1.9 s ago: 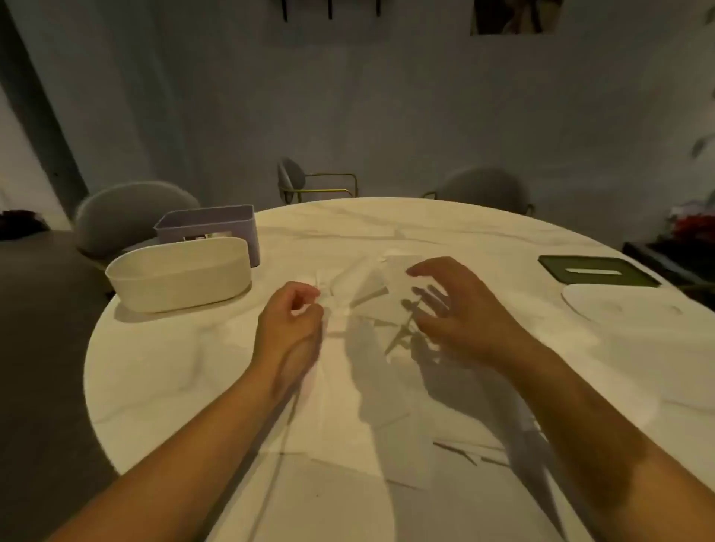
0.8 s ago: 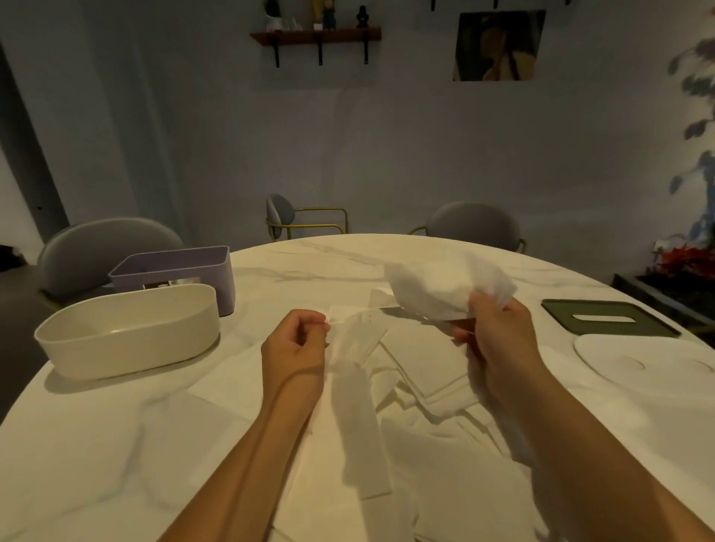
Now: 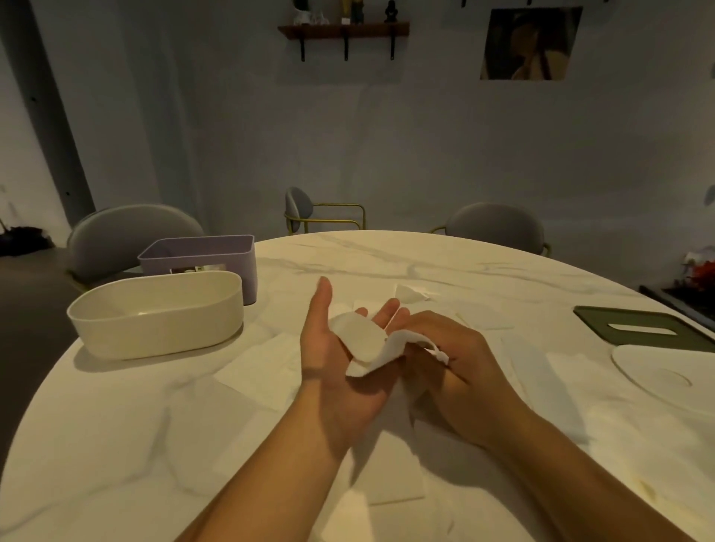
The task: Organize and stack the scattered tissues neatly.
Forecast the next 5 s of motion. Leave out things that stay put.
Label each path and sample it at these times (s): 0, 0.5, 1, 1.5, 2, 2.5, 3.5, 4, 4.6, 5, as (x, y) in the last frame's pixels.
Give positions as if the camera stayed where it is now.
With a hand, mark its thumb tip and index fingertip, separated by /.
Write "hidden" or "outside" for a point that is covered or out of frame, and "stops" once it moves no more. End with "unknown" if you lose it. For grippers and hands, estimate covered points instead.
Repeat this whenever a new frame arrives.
stack of white tissues: (372, 342) (373, 347) (390, 353) (370, 339) (338, 341) (343, 340) (356, 345) (366, 352) (382, 361) (392, 363)
loose white tissue: (460, 353) (460, 353) (460, 353) (460, 353) (460, 353) (450, 350) (459, 306) (468, 288) (443, 306) (511, 290)
left hand: (334, 277)/(375, 296) (366, 327)/(375, 309) (351, 290)/(418, 303) (333, 292)/(392, 295) (290, 299)/(326, 296) (297, 299)/(330, 291) (310, 298)/(353, 296) unknown
right hand: (403, 332)/(380, 332) (492, 316)/(473, 314) (406, 346)/(377, 338) (390, 356)/(367, 343) (420, 395)/(424, 343) (433, 378)/(433, 347) (488, 290)/(486, 287) (470, 280)/(470, 267) (468, 288)/(470, 286) (521, 272)/(533, 263)

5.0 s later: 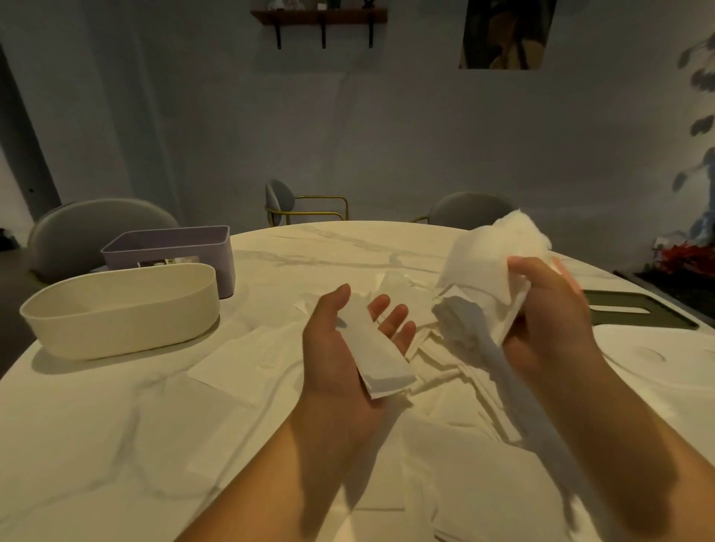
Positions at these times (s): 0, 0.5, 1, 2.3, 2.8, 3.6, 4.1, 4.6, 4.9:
stack of white tissues: (373, 349) (369, 354) (328, 314) (389, 350) (332, 317) (327, 315) (388, 338) (386, 353) (386, 349)
loose white tissue: (492, 268) (391, 326) hidden hidden hidden hidden hidden hidden hidden
folded white tissue: hidden hidden hidden hidden (421, 316) (430, 281) (439, 260) (398, 309) (388, 324)
left hand: (354, 281)/(386, 289) (349, 284)/(399, 310) (304, 289)/(316, 273) (335, 280)/(403, 280) (295, 286)/(306, 268) (291, 280)/(296, 272) (362, 291)/(392, 288) (340, 272)/(405, 282) (378, 288)/(413, 295)
right hand: (501, 252)/(513, 244) (359, 355)/(349, 336) (452, 288)/(450, 281) (409, 306)/(389, 301) (420, 352)/(404, 298) (463, 274)/(455, 269) (437, 271)/(449, 265) (389, 326)/(381, 291) (388, 334)/(367, 317)

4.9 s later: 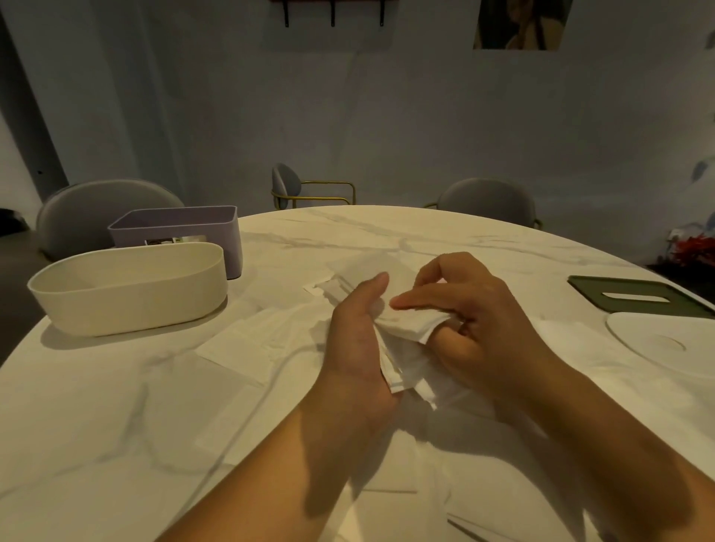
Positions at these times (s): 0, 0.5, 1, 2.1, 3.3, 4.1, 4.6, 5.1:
stack of white tissues: (400, 330) (372, 270) (399, 266) (415, 289) (426, 327) (436, 340) (423, 344) (403, 341)
left hand: (392, 266)/(428, 275) (344, 252)/(378, 242) (393, 281)/(359, 248) (390, 282)/(334, 243) (414, 303)/(429, 276) (435, 336)/(443, 291) (423, 316)/(429, 286) (380, 289)/(413, 286)
right hand: (403, 314)/(381, 297) (409, 276)/(409, 236) (447, 256)/(450, 239) (433, 287)/(444, 252) (458, 247)/(436, 267) (476, 253)/(470, 256) (537, 225)/(544, 216) (415, 302)/(396, 280)

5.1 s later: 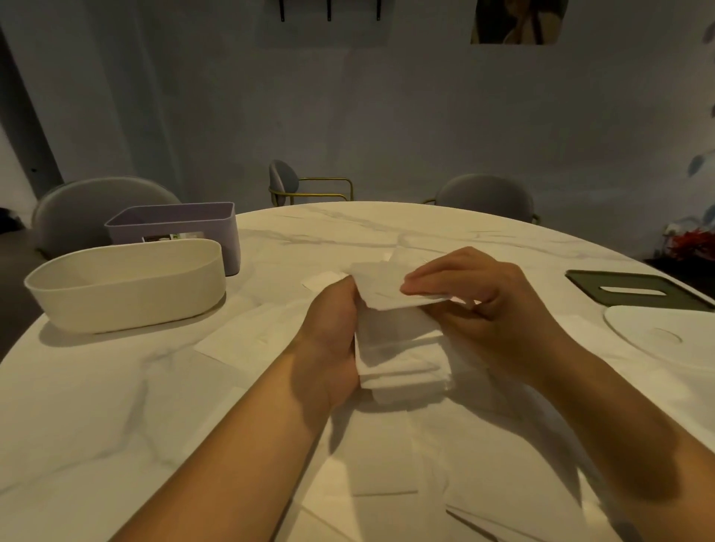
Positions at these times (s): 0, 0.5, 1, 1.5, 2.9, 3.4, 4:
stack of white tissues: (402, 335) (397, 333) (405, 338) (398, 311) (403, 319) (390, 316) (378, 278)
left hand: (379, 284)/(411, 281) (369, 290)/(395, 290) (377, 291)/(395, 288) (366, 277)/(369, 260) (375, 252)/(406, 264) (391, 265)/(385, 275) (361, 264)/(340, 247)
right hand: (414, 297)/(395, 275) (432, 276)/(404, 267) (431, 259)/(417, 252) (445, 242)/(443, 227) (421, 273)/(422, 257) (390, 299)/(377, 289) (399, 284)/(412, 260)

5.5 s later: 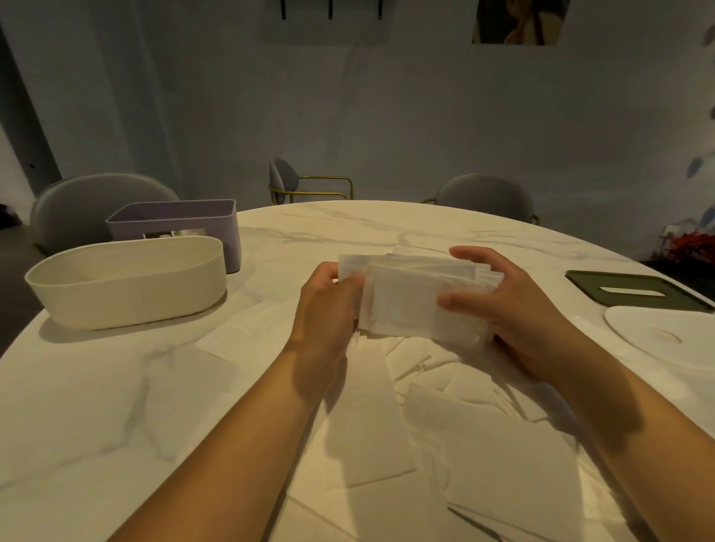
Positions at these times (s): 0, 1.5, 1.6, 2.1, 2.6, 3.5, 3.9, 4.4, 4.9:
stack of white tissues: (416, 300) (413, 298) (414, 297) (400, 296) (402, 300) (414, 307) (416, 308) (411, 307) (407, 300)
left hand: (368, 270)/(371, 263) (363, 255)/(398, 252) (350, 239)/(397, 249) (385, 283)/(372, 249) (393, 295)/(382, 255) (410, 297)/(391, 246) (410, 299)/(396, 259) (411, 297)/(400, 264) (403, 289)/(366, 217)
right hand: (439, 289)/(450, 244) (436, 291)/(426, 251) (429, 285)/(430, 253) (439, 268)/(441, 256) (458, 256)/(455, 253) (441, 269)/(442, 257) (443, 269)/(445, 258) (445, 273)/(447, 273) (433, 291)/(455, 232)

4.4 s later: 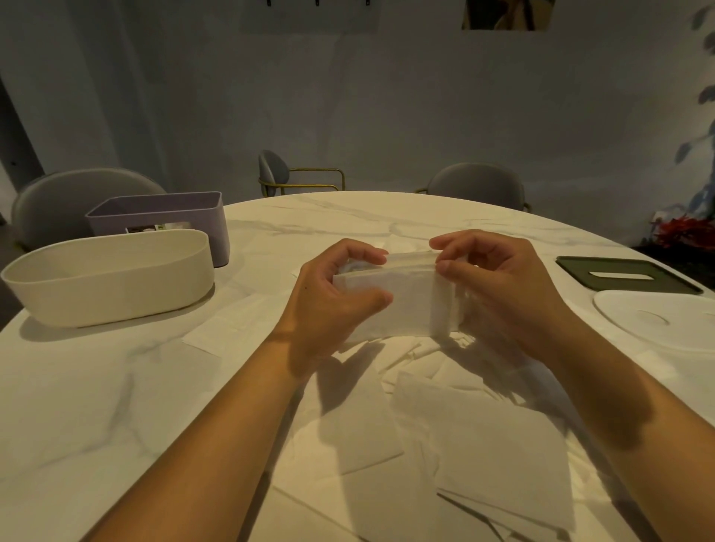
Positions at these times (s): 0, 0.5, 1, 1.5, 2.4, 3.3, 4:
stack of white tissues: (400, 295) (396, 288) (399, 296) (404, 294) (400, 296) (430, 318) (402, 297)
left hand: (399, 285)/(387, 251) (391, 276)/(352, 204) (388, 277)/(358, 214) (392, 285)/(368, 221) (392, 277)/(371, 225) (413, 302)/(401, 262) (393, 287)/(360, 219)
right hand: (433, 259)/(435, 259) (422, 278)/(444, 218) (455, 257)/(446, 261) (471, 229)/(464, 234) (478, 247)/(470, 240) (456, 251)/(435, 254) (412, 296)/(426, 226)

